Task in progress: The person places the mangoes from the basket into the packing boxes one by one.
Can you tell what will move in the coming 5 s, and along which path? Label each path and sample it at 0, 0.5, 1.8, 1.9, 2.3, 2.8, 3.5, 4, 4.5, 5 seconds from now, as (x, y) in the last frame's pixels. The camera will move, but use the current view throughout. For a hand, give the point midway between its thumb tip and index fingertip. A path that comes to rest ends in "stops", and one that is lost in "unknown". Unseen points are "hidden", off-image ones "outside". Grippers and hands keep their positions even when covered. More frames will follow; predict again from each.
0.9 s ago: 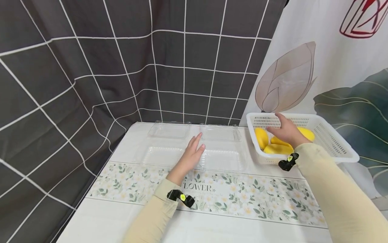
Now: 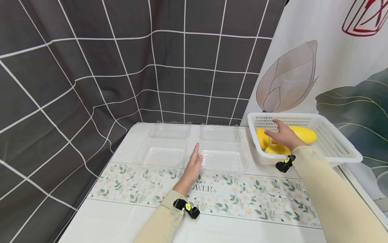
small yellow mango: (263, 138) (263, 138) (260, 135) (260, 135) (260, 136) (261, 134) (261, 126) (257, 122) (239, 122) (221, 137)
right hand: (272, 125) (277, 122) (261, 136) (261, 136) (262, 138) (263, 134) (265, 123) (260, 119) (244, 123) (225, 137)

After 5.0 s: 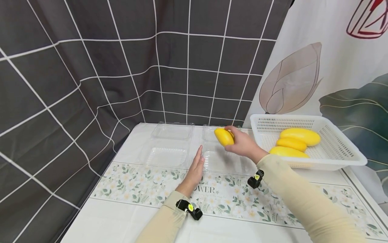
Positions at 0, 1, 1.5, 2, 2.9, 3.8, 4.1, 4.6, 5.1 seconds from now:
small yellow mango: (224, 138) (212, 158) (212, 160) (212, 162) stops
large yellow mango: (289, 153) (289, 153) (289, 153) (289, 153) (289, 153) (289, 153) (289, 153) (276, 154) (274, 152)
right hand: (228, 138) (216, 159) (215, 161) (213, 159) (223, 145) (261, 130) (271, 141) (274, 150) unknown

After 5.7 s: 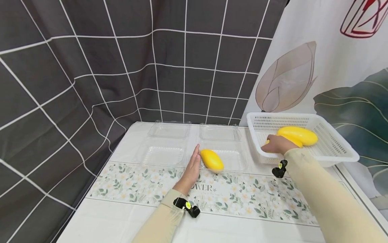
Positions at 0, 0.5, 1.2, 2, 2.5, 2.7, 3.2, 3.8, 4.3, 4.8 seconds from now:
large yellow mango: (270, 145) (275, 145) (279, 144) (281, 141) (276, 130) (275, 126) (269, 120) (247, 131) (234, 144) (229, 151)
right hand: (267, 146) (267, 140) (272, 136) (279, 130) (283, 118) (283, 115) (280, 112) (258, 125) (247, 139) (241, 145)

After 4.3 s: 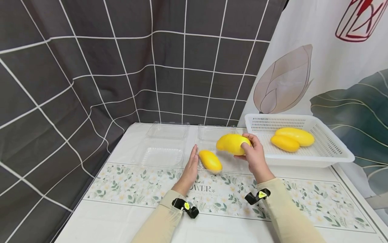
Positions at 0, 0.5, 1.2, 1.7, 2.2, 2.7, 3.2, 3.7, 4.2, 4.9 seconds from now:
large yellow mango: (233, 144) (228, 151) (225, 153) (223, 155) (222, 157) (225, 158) stops
right hand: (245, 140) (239, 146) (234, 148) (230, 151) (228, 153) (237, 141) (244, 140) (242, 142) (242, 139) (240, 139)

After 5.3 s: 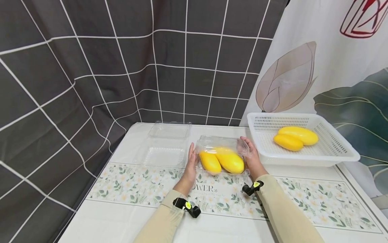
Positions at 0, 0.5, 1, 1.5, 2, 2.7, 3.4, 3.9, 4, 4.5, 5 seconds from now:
left hand: (195, 148) (196, 149) (201, 153) (205, 156) (206, 157) (206, 158) (199, 157) stops
right hand: (242, 142) (245, 150) (245, 158) (243, 159) (244, 159) (243, 159) (253, 158) (252, 162) (252, 162) (252, 161) (254, 164)

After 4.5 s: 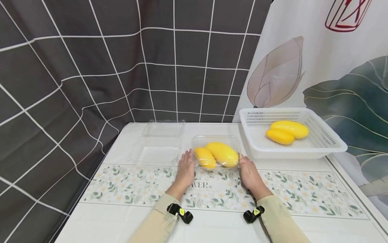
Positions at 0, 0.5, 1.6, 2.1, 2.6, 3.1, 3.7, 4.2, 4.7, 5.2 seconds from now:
small yellow mango: (205, 158) (206, 161) (261, 199) (276, 200) (297, 201) stops
large yellow mango: (222, 155) (224, 157) (280, 190) (296, 192) (315, 194) stops
clear plastic clamshell box: (216, 153) (217, 156) (277, 193) (292, 193) (312, 193) stops
clear plastic clamshell box: (160, 147) (160, 147) (160, 147) (160, 147) (160, 147) (160, 147) (160, 147) (162, 147) (183, 146) (202, 147)
left hand: (193, 155) (193, 154) (191, 153) (192, 154) (190, 146) (129, 135) (124, 144) (133, 145) (161, 146) (182, 149)
right hand: (245, 157) (248, 159) (319, 197) unknown

